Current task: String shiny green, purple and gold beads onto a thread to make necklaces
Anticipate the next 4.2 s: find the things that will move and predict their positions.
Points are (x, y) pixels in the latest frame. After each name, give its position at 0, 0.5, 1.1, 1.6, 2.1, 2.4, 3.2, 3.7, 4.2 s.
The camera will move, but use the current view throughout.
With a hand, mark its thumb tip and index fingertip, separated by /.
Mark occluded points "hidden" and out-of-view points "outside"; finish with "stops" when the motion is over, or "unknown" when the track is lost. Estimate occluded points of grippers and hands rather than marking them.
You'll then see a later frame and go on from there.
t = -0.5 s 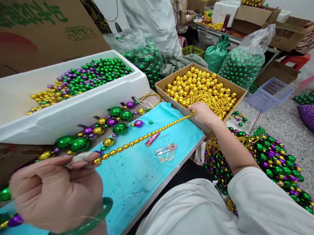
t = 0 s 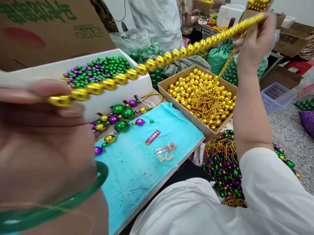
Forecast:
strand of small gold beads: (164, 59) (149, 155) (159, 151) (163, 148) (164, 151) (162, 151) (151, 165) (161, 152) (161, 152)
small metal thread snips: (165, 151) (165, 151) (165, 151) (165, 151) (168, 157) (171, 141) (146, 159) (170, 151) (169, 156)
right hand: (247, 31)/(231, 34) (177, 133)/(177, 132) (121, 142)/(128, 142) (164, 129)/(164, 129) (173, 152)/(174, 152) (173, 147)/(169, 143) (137, 159)/(141, 160) (168, 149)/(163, 148) (193, 141)/(193, 142)

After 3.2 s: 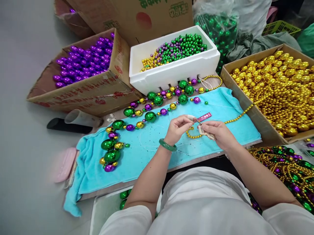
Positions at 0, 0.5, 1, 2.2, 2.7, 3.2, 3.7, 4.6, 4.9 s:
strand of small gold beads: (197, 136) (209, 130) (209, 130) (200, 138) (202, 137) (221, 127) (216, 127) stops
small metal thread snips: (204, 129) (217, 133) (222, 136) stops
left hand: (194, 124)/(193, 126) (183, 119)/(182, 120) (180, 119)/(179, 120) (161, 129)/(163, 129) (137, 131)/(139, 131) (167, 126)/(169, 127) (177, 124)/(177, 125) (177, 122)/(178, 123) (181, 124)/(182, 126)
right hand: (201, 125)/(199, 128) (216, 130)/(211, 127) (264, 133)/(263, 133) (193, 128)/(194, 127) (197, 127)/(198, 126) (190, 131)/(192, 131) (179, 129)/(182, 131) (176, 127)/(179, 125) (179, 124)/(181, 125)

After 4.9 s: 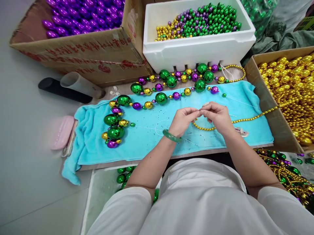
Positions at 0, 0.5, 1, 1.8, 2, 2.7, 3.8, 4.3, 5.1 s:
strand of small gold beads: (235, 121) (213, 128) (230, 121) (234, 121) (234, 121) (237, 121) (241, 119) (235, 121) (235, 121)
left hand: (203, 112)/(202, 114) (201, 114)/(200, 115) (203, 109)/(202, 109) (207, 112)/(206, 113) (209, 118)/(207, 120) (207, 115)/(206, 114) (209, 114)/(207, 116) (204, 110)/(206, 113) (205, 108)/(204, 109)
right hand: (200, 111)/(201, 112) (211, 103)/(212, 106) (202, 115)/(200, 118) (207, 113)/(205, 115) (207, 114)/(206, 117) (204, 110)/(203, 113) (209, 110)/(210, 112) (207, 110)/(207, 111) (205, 110)/(204, 109)

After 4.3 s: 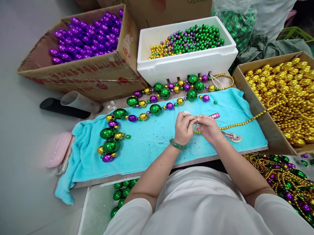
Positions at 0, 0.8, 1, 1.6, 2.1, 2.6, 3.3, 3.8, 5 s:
strand of small gold beads: (226, 128) (225, 128) (225, 128) (210, 133) (204, 129) (218, 127) (197, 132) (197, 131) (199, 138)
left hand: (194, 120)/(197, 122) (195, 118)/(194, 119) (195, 116)/(193, 117) (190, 122)/(188, 122) (168, 122)/(165, 123) (225, 119)/(226, 120) (215, 123)/(212, 125) (214, 123)/(211, 128) (211, 123)/(212, 124)
right hand: (197, 120)/(198, 121) (196, 119)/(195, 118) (197, 114)/(196, 117) (204, 112)/(204, 115) (232, 126)/(228, 125) (226, 122)/(224, 121) (235, 114)/(232, 115) (226, 120)/(222, 116) (212, 126)/(211, 122)

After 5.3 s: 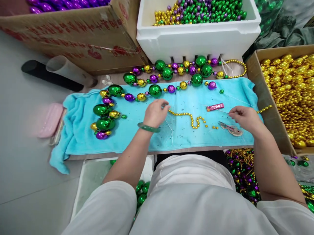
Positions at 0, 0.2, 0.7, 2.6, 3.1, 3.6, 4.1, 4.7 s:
strand of small gold beads: (192, 120) (192, 120) (192, 120) (200, 120) stops
left hand: (170, 106)/(170, 104) (165, 111)/(161, 110) (167, 112)/(165, 113) (155, 124)/(157, 119) (160, 123)/(161, 121) (159, 125)/(163, 119) (157, 124)/(158, 121) (162, 125)/(163, 122)
right hand: (228, 115)/(228, 116) (225, 120)/(223, 121) (220, 126)/(218, 128) (234, 119)/(234, 120) stops

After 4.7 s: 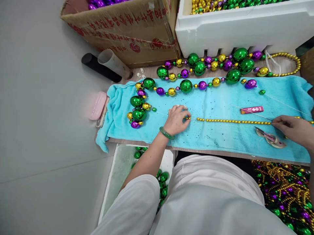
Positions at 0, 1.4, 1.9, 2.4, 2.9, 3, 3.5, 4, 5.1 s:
left hand: (189, 120)/(190, 118) (207, 122)/(207, 120) (213, 123)/(213, 119) (214, 122)/(213, 117) (214, 122)/(213, 117) (221, 122)/(220, 117) (220, 122)/(219, 117) (220, 121)/(219, 119) (233, 120)/(233, 118)

